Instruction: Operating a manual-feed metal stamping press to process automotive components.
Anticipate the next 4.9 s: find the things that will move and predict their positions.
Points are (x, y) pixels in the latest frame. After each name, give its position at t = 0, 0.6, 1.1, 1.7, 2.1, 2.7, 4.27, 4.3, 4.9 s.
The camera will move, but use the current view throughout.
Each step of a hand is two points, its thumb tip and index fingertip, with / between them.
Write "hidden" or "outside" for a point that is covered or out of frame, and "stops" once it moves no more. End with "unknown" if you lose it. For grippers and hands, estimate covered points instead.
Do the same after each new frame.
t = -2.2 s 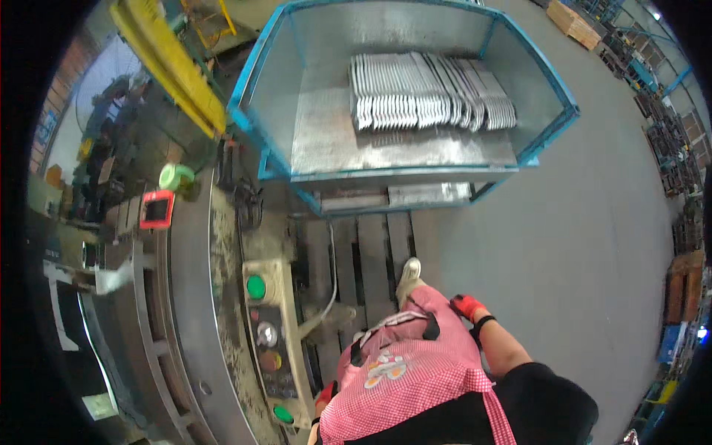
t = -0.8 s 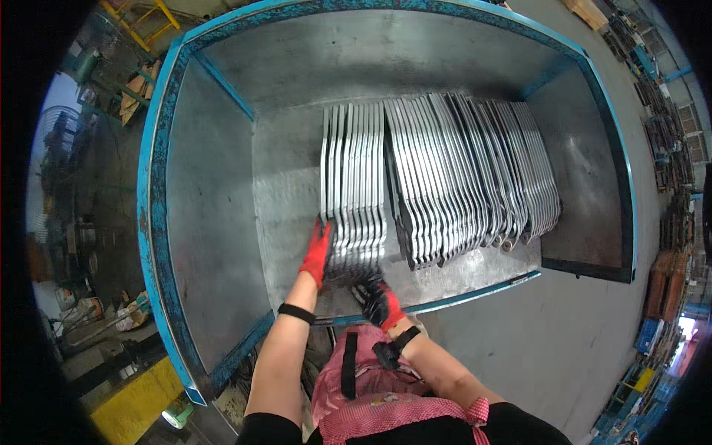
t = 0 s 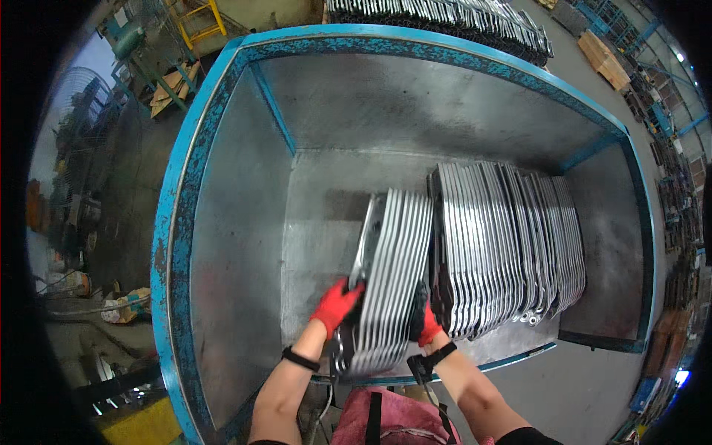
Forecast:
stack of stamped metal brackets: (386, 280) (383, 350) (391, 415) outside outside outside outside stops
left hand: (361, 286)/(354, 279) (368, 406)/(369, 394) outside/(373, 439) outside outside unknown
right hand: (421, 288)/(400, 289) (408, 340)/(388, 343) (410, 372)/(390, 383) outside outside unknown

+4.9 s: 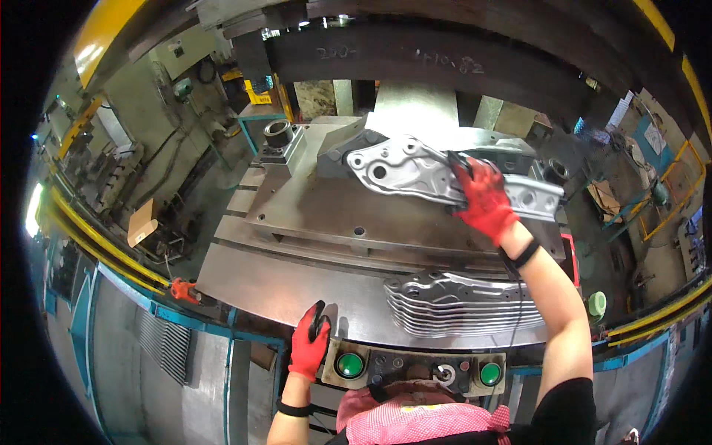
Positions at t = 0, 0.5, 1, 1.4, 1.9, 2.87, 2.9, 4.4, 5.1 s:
stamped metal bracket: (447, 181) (420, 163) (422, 162) (422, 162) (422, 162) (422, 162) (422, 162) (297, 294) (305, 301)
stamped metal bracket: hidden hidden hidden hidden hidden hidden hidden (460, 288) (415, 159)
left hand: (327, 326)/(318, 307) (300, 351)/(284, 339) (345, 353)/(321, 345) (351, 358)/(320, 337) (348, 358)/(319, 338) (336, 360)/(315, 339) (332, 361)/(317, 339) (289, 291)/(297, 283) (292, 320)/(282, 296)
right hand: (456, 213)/(455, 163) (422, 171)/(405, 142) (541, 290)/(572, 264) (488, 367)/(504, 361) (484, 372)/(506, 362) (520, 357)/(539, 354) (538, 352)/(557, 350) (497, 321)/(491, 272) (425, 179)/(412, 142)

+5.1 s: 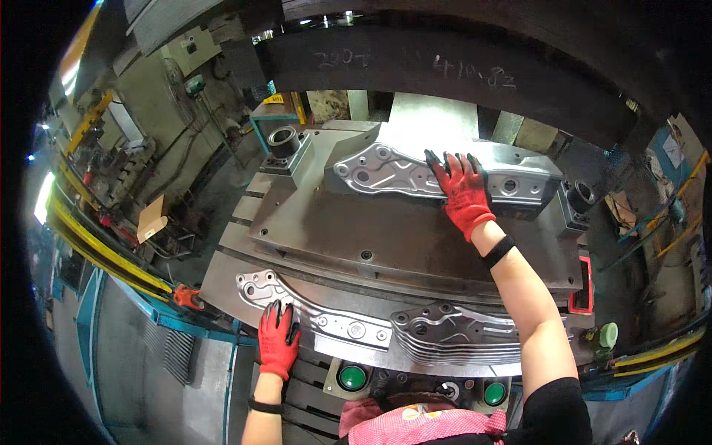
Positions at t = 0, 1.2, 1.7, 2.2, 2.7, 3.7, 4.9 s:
stamped metal bracket: (311, 316) (326, 313) (326, 313) (326, 313) (326, 313) hidden hidden
stamped metal bracket: (436, 178) (490, 205) (490, 205) (490, 205) (467, 183) (313, 309) (316, 311)
stamped metal bracket: hidden hidden hidden hidden (480, 321) (474, 314) (442, 178)
left hand: (298, 334)/(288, 309) (356, 374)/(324, 348) (349, 370)/(321, 346) (344, 372)/(327, 352) (436, 199)/(444, 165) (297, 296)/(311, 287) (308, 321)/(297, 297)
right hand: (446, 194)/(434, 155) (486, 393)/(512, 384) (486, 388)/(508, 380) (529, 382)/(545, 384) (485, 354)/(493, 303) (501, 347)/(495, 297) (453, 181)/(438, 156)

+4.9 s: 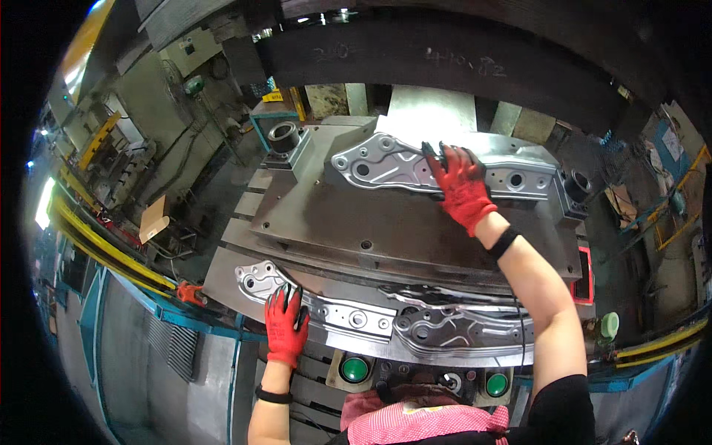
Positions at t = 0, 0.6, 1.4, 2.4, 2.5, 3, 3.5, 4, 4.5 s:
stamped metal bracket: (436, 172) (427, 168) (427, 168) (427, 168) (427, 168) (432, 170) (386, 207) (297, 297) (311, 302)
stamped metal bracket: hidden hidden hidden hidden hidden (467, 299) (463, 298) (467, 309) (479, 315)
left hand: (306, 317)/(295, 293) (342, 366)/(321, 352) (353, 369)/(322, 342) (347, 368)/(326, 347) (334, 377)/(325, 349) (438, 167)/(448, 141) (350, 204)/(376, 187) (274, 297)/(288, 285) (347, 342)/(361, 300)
right hand: (445, 174)/(429, 150) (486, 248)/(507, 195) (485, 386)/(514, 374) (522, 372)/(543, 371) (563, 359)/(588, 357) (481, 315)/(478, 285) (493, 317)/(481, 286) (516, 332)/(511, 285) (515, 351)/(521, 304)

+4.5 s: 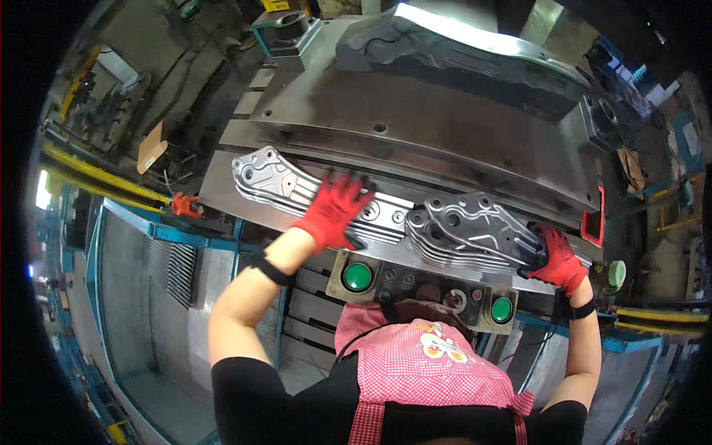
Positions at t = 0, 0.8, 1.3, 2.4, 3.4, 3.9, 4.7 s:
stamped metal bracket: (495, 228) (511, 220) (505, 218) (490, 137) (459, 76) (460, 72) (457, 68)
left hand: (354, 242)/(373, 194) (328, 245)/(308, 207) (467, 233)/(485, 206) (381, 210)/(394, 175) (363, 213)/(364, 182) (359, 227)/(357, 194) (324, 279)/(302, 260)
right hand: (528, 276)/(539, 225) (529, 247)/(535, 213) (526, 253)/(536, 223) (517, 178)/(530, 118) (474, 87)/(461, 55) (472, 96)/(465, 41) (560, 211)/(599, 184)

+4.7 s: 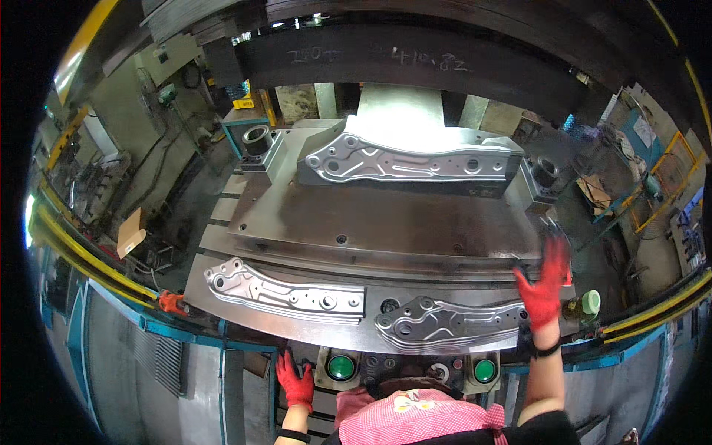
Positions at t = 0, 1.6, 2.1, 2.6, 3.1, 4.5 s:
stamped metal bracket: (403, 164) (403, 164) (403, 164) (403, 164) hidden (383, 178)
left hand: (311, 369)/(289, 354) (349, 364)/(315, 349) (342, 367)/(310, 349) (344, 368)/(311, 346) (341, 366)/(311, 345) (381, 172)/(397, 159)
right hand: (517, 273)/(549, 237) (481, 230)/(503, 181) (482, 370)/(501, 360) (482, 373)/(500, 363) (479, 371)/(498, 361) (485, 348)/(481, 300)

